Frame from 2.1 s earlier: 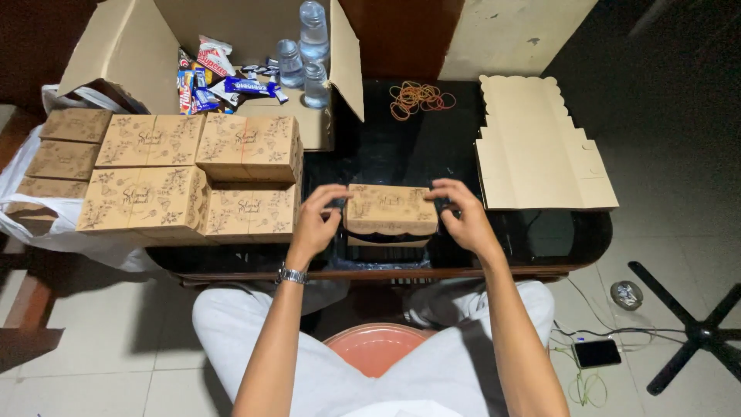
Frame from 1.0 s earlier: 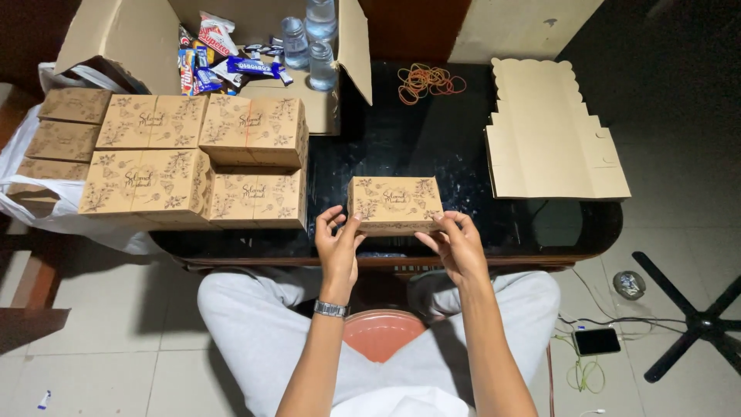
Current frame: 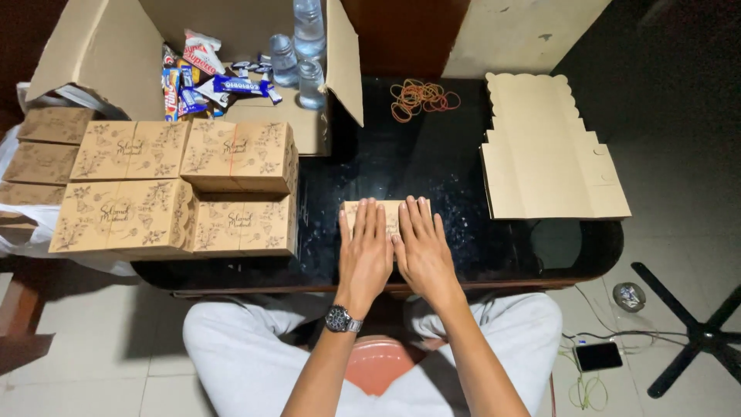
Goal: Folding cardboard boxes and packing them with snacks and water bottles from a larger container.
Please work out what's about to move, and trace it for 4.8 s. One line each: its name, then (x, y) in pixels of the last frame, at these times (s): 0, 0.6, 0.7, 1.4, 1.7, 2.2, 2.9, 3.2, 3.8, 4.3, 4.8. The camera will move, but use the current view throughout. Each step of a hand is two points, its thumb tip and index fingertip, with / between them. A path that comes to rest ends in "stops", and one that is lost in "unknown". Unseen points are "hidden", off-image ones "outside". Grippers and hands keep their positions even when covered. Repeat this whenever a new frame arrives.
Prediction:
floral printed kraft snack box: (388, 222) (387, 232) (386, 226) (388, 191) (388, 191) (388, 191) (388, 191) (388, 191) (388, 191) (388, 190) (379, 189)
yellow rubber band: hidden hidden hidden hidden (433, 94) (455, 96) (389, 303) (364, 321) (415, 378) (433, 230) (428, 214)
left hand: (391, 236)/(384, 208) (356, 223)/(340, 193) (357, 218)/(341, 188) (338, 180)/(333, 157) (332, 185)/(334, 163) (349, 196)/(339, 177) (364, 285)/(365, 280) (328, 307)/(332, 312) (381, 346)/(373, 390) (420, 218)/(445, 173) (416, 204)/(431, 166)
right hand: (394, 238)/(400, 205) (426, 224)/(433, 201) (425, 215)/(428, 196) (443, 133)/(442, 128) (427, 100)/(425, 93) (462, 96)/(467, 90) (407, 315)/(411, 303) (390, 327)/(380, 325) (476, 358)/(476, 387) (452, 189)/(445, 175) (445, 162)/(426, 168)

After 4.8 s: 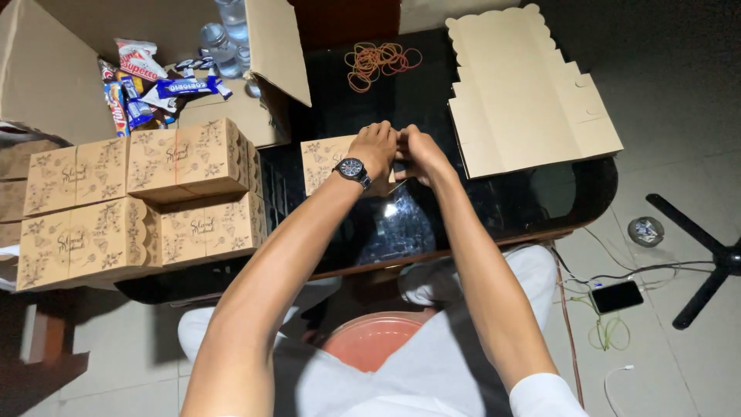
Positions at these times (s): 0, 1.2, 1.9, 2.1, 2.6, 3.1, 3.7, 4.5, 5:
floral printed kraft snack box: (347, 167) (362, 187) (365, 186) (364, 187) (367, 186) (370, 187) (378, 171) (373, 173) (371, 172)
yellow rubber band: (396, 185) (392, 192) (365, 180) (363, 181) (359, 185) (356, 185) (372, 168) (364, 171) (360, 170)
left hand: (381, 176)/(391, 134) (393, 213)/(420, 142) (364, 223)/(360, 159) (394, 224)/(397, 144) (371, 222)/(367, 146) (360, 219)/(356, 151) (313, 147)/(361, 168) (340, 189)/(319, 171) (335, 176)/(315, 145)
right hand: (402, 127)/(387, 136) (396, 155)/(381, 167) (384, 166)/(381, 172) (386, 167)/(382, 172) (386, 166)/(380, 172) (391, 169)/(384, 173) (406, 158)/(392, 159) (396, 165)/(397, 158) (366, 172)/(378, 129)

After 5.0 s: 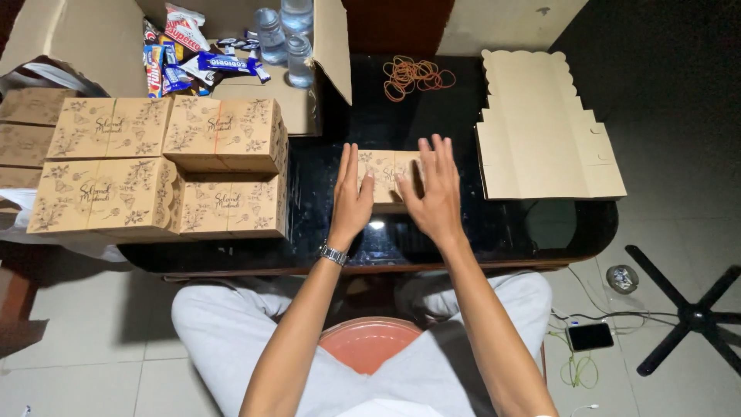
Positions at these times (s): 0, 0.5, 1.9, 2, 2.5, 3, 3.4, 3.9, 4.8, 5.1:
floral printed kraft snack box: (397, 180) (397, 180) (396, 179) (394, 181) (290, 201) (223, 200) (214, 194) stops
yellow rubber band: (395, 175) (395, 175) (399, 175) (396, 179) (291, 199) (222, 198) (213, 191) stops
left hand: (369, 176)/(355, 144) (366, 178)/(360, 146) (360, 176)/(353, 149) (357, 178)/(351, 151) (217, 212)/(225, 194) (143, 219)/(143, 211) (33, 219)/(17, 209) (18, 215)/(41, 206) (54, 149)/(70, 135) (52, 226)/(55, 202)
right hand: (401, 178)/(421, 139) (394, 184)/(396, 156) (435, 174)/(436, 154) (432, 179)/(434, 157) (342, 200)/(351, 166) (280, 193)/(291, 167) (258, 191)/(274, 153) (275, 172)/(279, 147) (267, 115)/(269, 90) (353, 208)/(349, 195)

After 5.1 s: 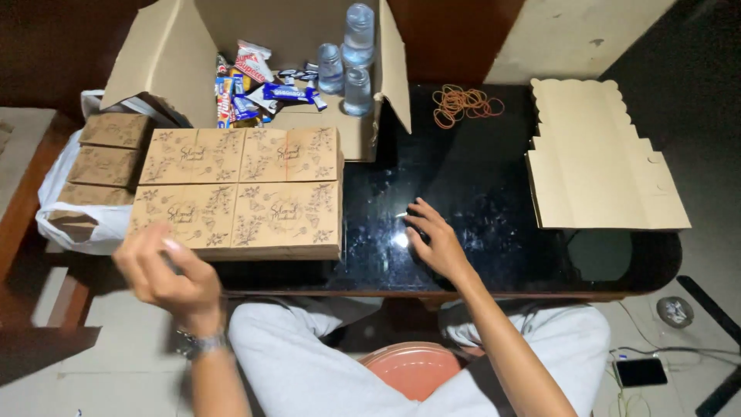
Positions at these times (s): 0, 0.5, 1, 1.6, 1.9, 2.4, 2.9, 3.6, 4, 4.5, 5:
flat scalloped cardboard box blank: (596, 155) (596, 155) (600, 156) (601, 157) (609, 148) (451, 216) (440, 215) stops
left hand: (164, 245)/(162, 222) (443, 250)/(449, 227) (443, 253)/(447, 228) (443, 254)/(445, 231) (443, 254)/(443, 232) (425, 283)/(424, 256) (430, 304)/(432, 258) (387, 249)/(375, 227) (452, 289)/(459, 266) (438, 291)/(435, 264) (392, 282)/(381, 258)
right hand: (408, 230)/(403, 217) (515, 178)/(551, 155) (534, 167)/(547, 159) (574, 169)/(581, 169) (598, 157)/(593, 167) (403, 257)/(407, 221) (465, 305)/(456, 272) (503, 258)/(526, 231) (463, 284)/(454, 258) (456, 280)/(455, 259) (407, 293)/(412, 267)

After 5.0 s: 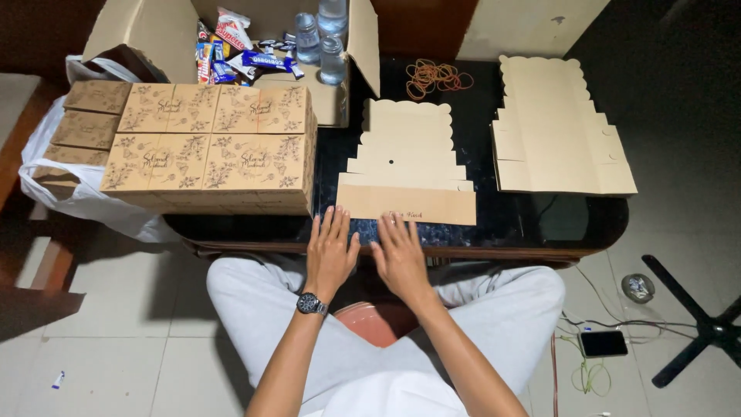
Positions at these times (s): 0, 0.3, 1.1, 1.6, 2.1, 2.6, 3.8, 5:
left hand: (358, 234)/(349, 213) (356, 235)/(348, 213) (389, 232)/(372, 199) (424, 217)/(432, 200) (441, 262)/(433, 235) (445, 250)/(442, 225) (424, 258)/(421, 218) (349, 226)/(358, 217)
right hand: (372, 244)/(377, 221) (367, 236)/(372, 217) (460, 231)/(465, 220) (470, 233)/(484, 219) (485, 242)/(478, 228) (456, 242)/(451, 235) (430, 248)/(458, 221) (466, 235)/(464, 218)

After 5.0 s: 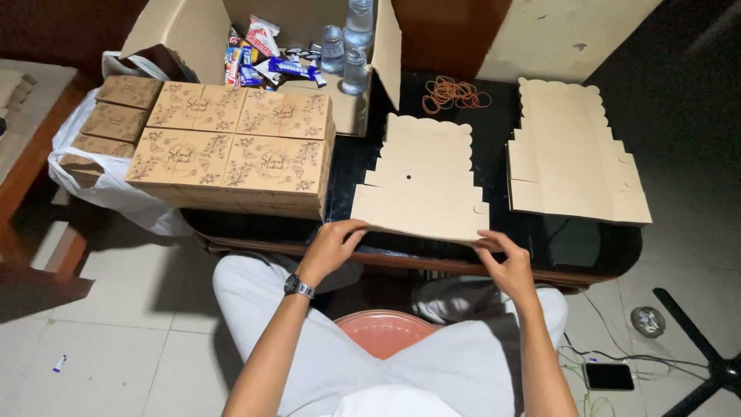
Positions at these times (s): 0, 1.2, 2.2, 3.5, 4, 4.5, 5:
left hand: (362, 233)/(371, 225) (435, 258)/(437, 240) (378, 244)/(378, 229) (378, 248)/(379, 232) (408, 229)/(418, 191) (397, 252)/(404, 239) (445, 244)/(440, 230)
right hand: (477, 251)/(477, 233) (461, 244)/(454, 230) (441, 243)/(442, 234) (461, 255)/(462, 253) (449, 235)/(449, 201) (457, 256)/(450, 245) (447, 266)/(448, 256)

